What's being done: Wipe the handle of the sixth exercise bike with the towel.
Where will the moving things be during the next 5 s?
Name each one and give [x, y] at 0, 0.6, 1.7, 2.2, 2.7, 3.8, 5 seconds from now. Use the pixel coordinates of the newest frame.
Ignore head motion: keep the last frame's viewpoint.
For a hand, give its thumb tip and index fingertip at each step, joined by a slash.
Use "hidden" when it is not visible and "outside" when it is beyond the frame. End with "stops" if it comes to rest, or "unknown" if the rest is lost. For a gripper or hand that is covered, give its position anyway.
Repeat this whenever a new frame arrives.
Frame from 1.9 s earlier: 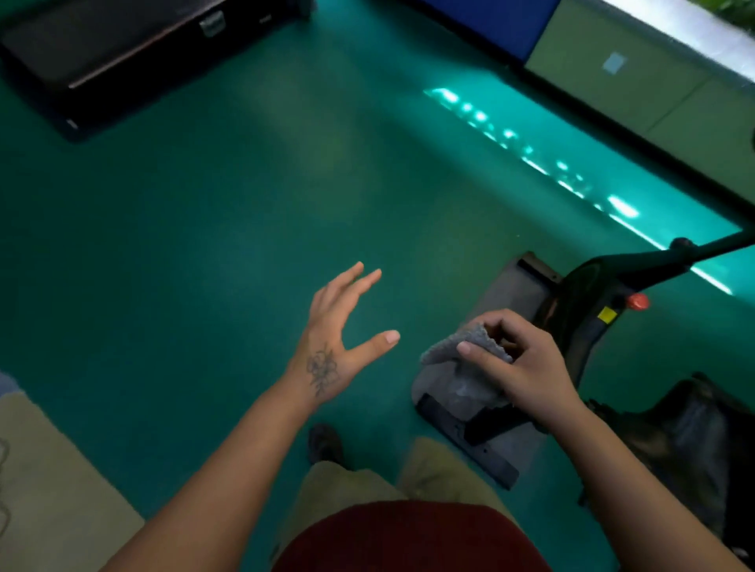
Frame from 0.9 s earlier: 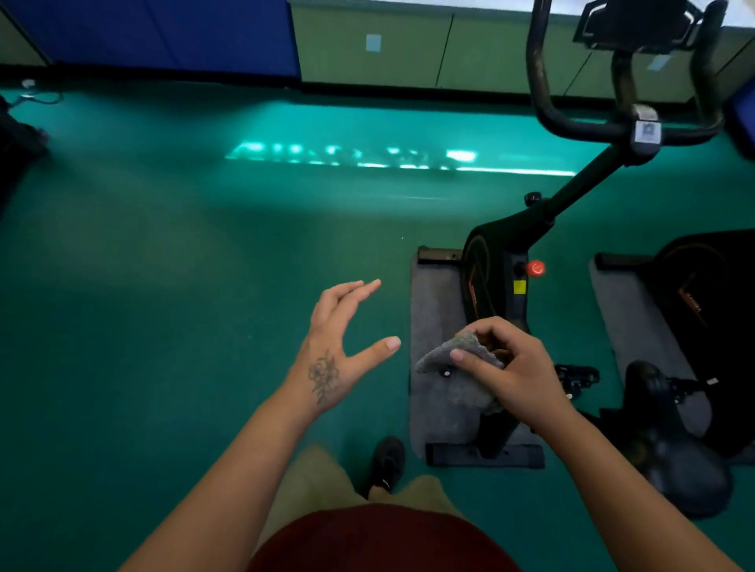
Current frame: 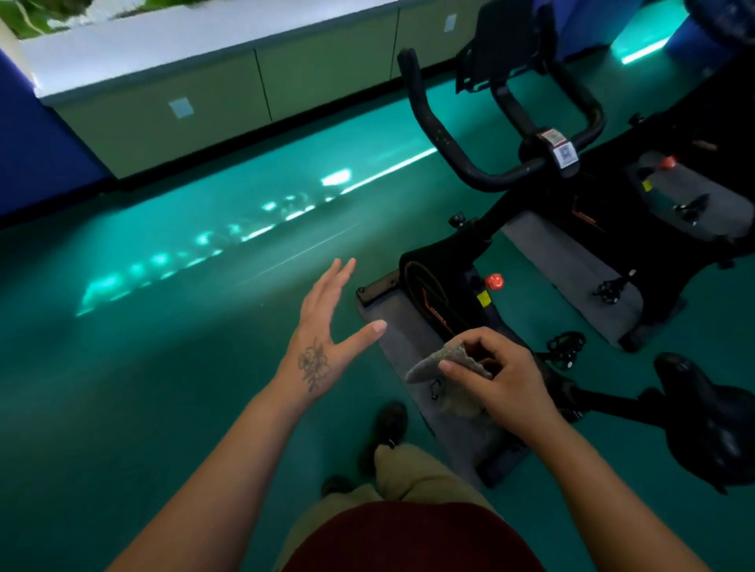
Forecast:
gray towel: [451, 375] [449, 216] [405, 135] [434, 104] [427, 92] [417, 66] [418, 88]
left hand: [383, 325]/[356, 262] [428, 177]/[411, 140] [387, 85]/[391, 70] [400, 75]/[395, 68] [410, 92]/[412, 75] [397, 56]/[412, 47] [396, 60]/[409, 48]
right hand: [444, 365]/[448, 351] [444, 206]/[450, 199] [413, 125]/[421, 127] [448, 87]/[471, 108] [438, 88]/[450, 90] [401, 59]/[424, 60] [404, 85]/[423, 81]

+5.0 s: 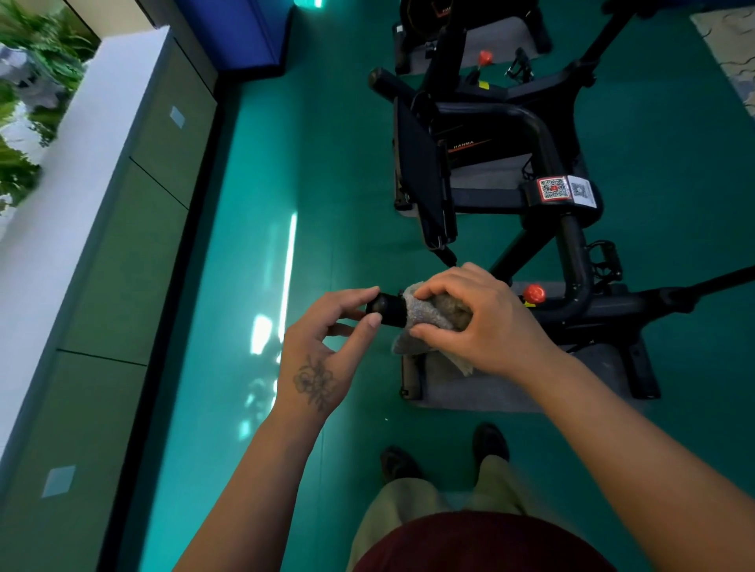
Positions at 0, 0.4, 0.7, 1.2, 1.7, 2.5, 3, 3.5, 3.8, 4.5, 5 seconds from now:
gray towel: [431, 316] [409, 310] [450, 321] [453, 321] [456, 319] [486, 320] [481, 323] [508, 321] [519, 322] [531, 323] [535, 324]
left hand: [372, 318]/[375, 295] [373, 316]/[377, 294] [390, 315]/[383, 296] [418, 323]/[424, 302] [419, 327]/[423, 304] [438, 327]/[434, 310] [440, 327]/[436, 311] [443, 326]/[439, 310] [442, 326]/[438, 312] [446, 328]/[443, 314] [503, 331]/[498, 305]
right hand: [415, 331]/[420, 299] [393, 325]/[394, 292] [441, 334]/[438, 306] [446, 334]/[439, 307] [445, 330]/[438, 306] [480, 336]/[472, 308] [475, 333]/[470, 310] [499, 335]/[498, 306] [512, 338]/[509, 306] [525, 337]/[519, 307] [529, 333]/[524, 307]

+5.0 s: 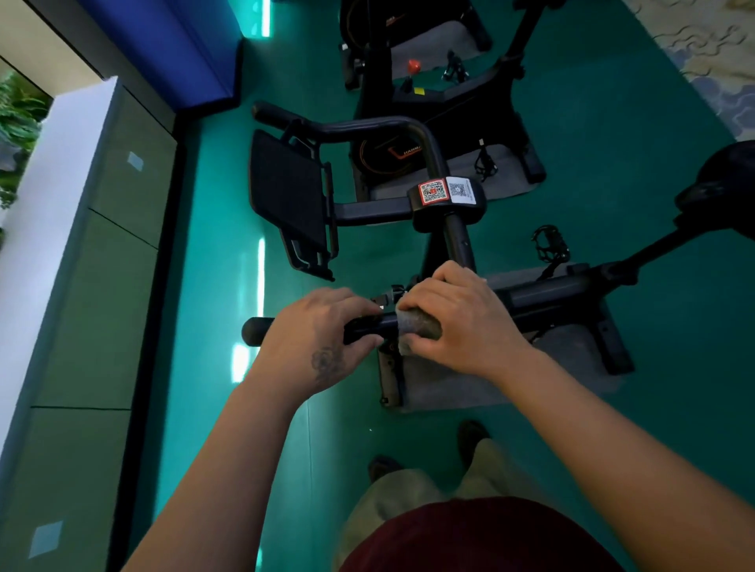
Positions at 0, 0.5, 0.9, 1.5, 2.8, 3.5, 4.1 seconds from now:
gray towel: [415, 326] [463, 316] [458, 314] [457, 316] [456, 306] [456, 292] [453, 287]
left hand: [380, 337]/[376, 312] [400, 330]/[398, 308] [404, 329]/[403, 308] stops
right hand: [408, 335]/[405, 310] [465, 304]/[476, 292] [454, 297]/[479, 280] [458, 291]/[482, 278] [456, 279]/[480, 268] [453, 260]/[475, 253] [449, 254]/[470, 248]

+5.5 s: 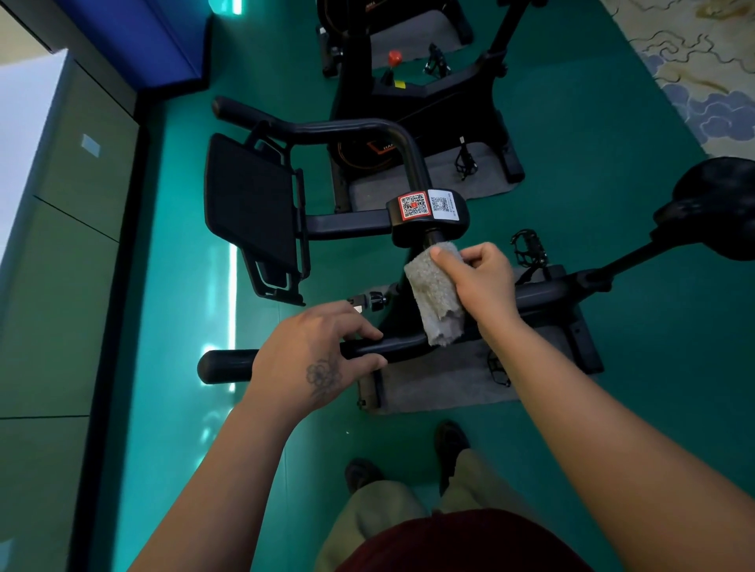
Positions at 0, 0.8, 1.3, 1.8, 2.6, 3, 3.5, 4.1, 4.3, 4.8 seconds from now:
gray towel: [434, 292] [471, 284] [454, 282] [456, 285] [455, 292] [466, 312] [465, 325] [458, 337] [460, 334] [446, 355]
left hand: [387, 356]/[377, 336] [389, 358]/[379, 340] [390, 358]/[381, 340] [391, 358]/[380, 339] [389, 358]/[379, 341] [388, 358]/[376, 340] [387, 357]/[375, 339] [387, 359]/[376, 338] [386, 359]/[377, 337] [363, 360]/[355, 343]
right hand: [435, 248]/[455, 261] [480, 251]/[480, 259] [458, 244]/[461, 247] [448, 249]/[461, 252] [453, 248]/[461, 252] [456, 279]/[468, 278] [453, 289]/[462, 286] [450, 297]/[459, 294] [451, 292]/[460, 288] [457, 317]/[453, 296]

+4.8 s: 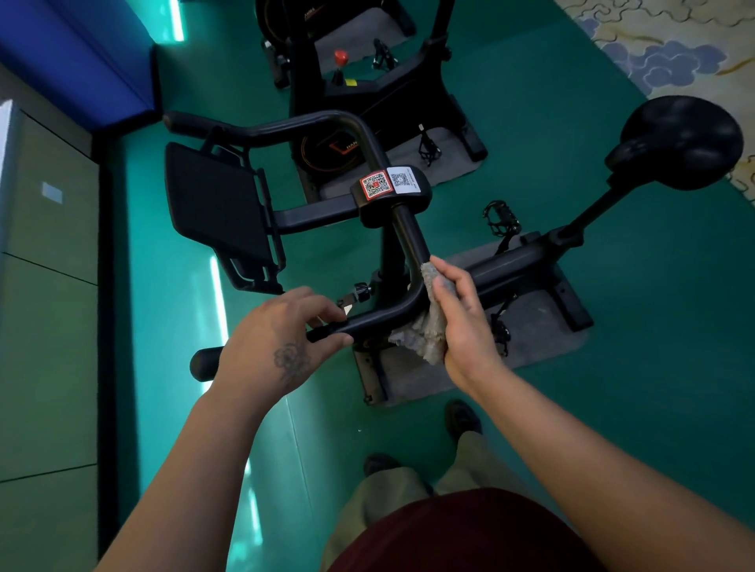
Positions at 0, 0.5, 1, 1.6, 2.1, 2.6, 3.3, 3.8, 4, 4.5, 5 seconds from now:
gray towel: [428, 317] [427, 317] [423, 322] [429, 330] [395, 351] [400, 357] [395, 367] [398, 397] [406, 386] [401, 339] [383, 336]
left hand: [350, 335]/[340, 320] [350, 333]/[340, 321] [328, 345]/[329, 326] [286, 365]/[278, 347] [286, 364]/[279, 349] [378, 425]/[370, 423] [413, 388]/[384, 381] [413, 404]/[378, 397] [422, 389]/[380, 387] [413, 338]/[373, 352] [396, 330]/[354, 353]
right hand: [432, 279]/[425, 261] [429, 275]/[424, 259] [429, 284]/[421, 265] [429, 307]/[443, 290] [390, 332]/[409, 321] [399, 346]/[422, 318] [425, 373]/[420, 349] [427, 402]/[413, 381] [453, 382]/[415, 365] [446, 280]/[403, 281] [431, 289]/[381, 291]

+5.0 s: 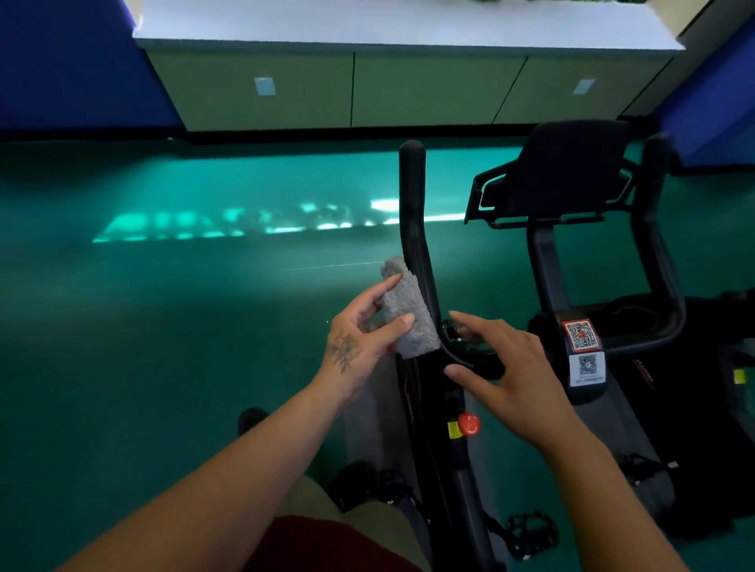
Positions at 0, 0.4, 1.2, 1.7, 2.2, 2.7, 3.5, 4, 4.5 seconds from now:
gray towel: [409, 309] [407, 304] [398, 274] [399, 266] [400, 285] [401, 289] [397, 246] [398, 268] [396, 242]
left hand: [413, 322]/[398, 280] [422, 322]/[403, 275] [414, 275]/[395, 240] [417, 267]/[395, 233] [419, 276]/[394, 247] [421, 283]/[396, 255] [413, 231]/[392, 211] [409, 254]/[406, 235] [408, 227]/[397, 207]
right hand: [451, 368]/[455, 315] [449, 364]/[449, 319] [450, 362]/[448, 329] [450, 362]/[448, 330] [451, 362]/[449, 331] [450, 362]/[448, 332] [442, 348]/[445, 316] stops

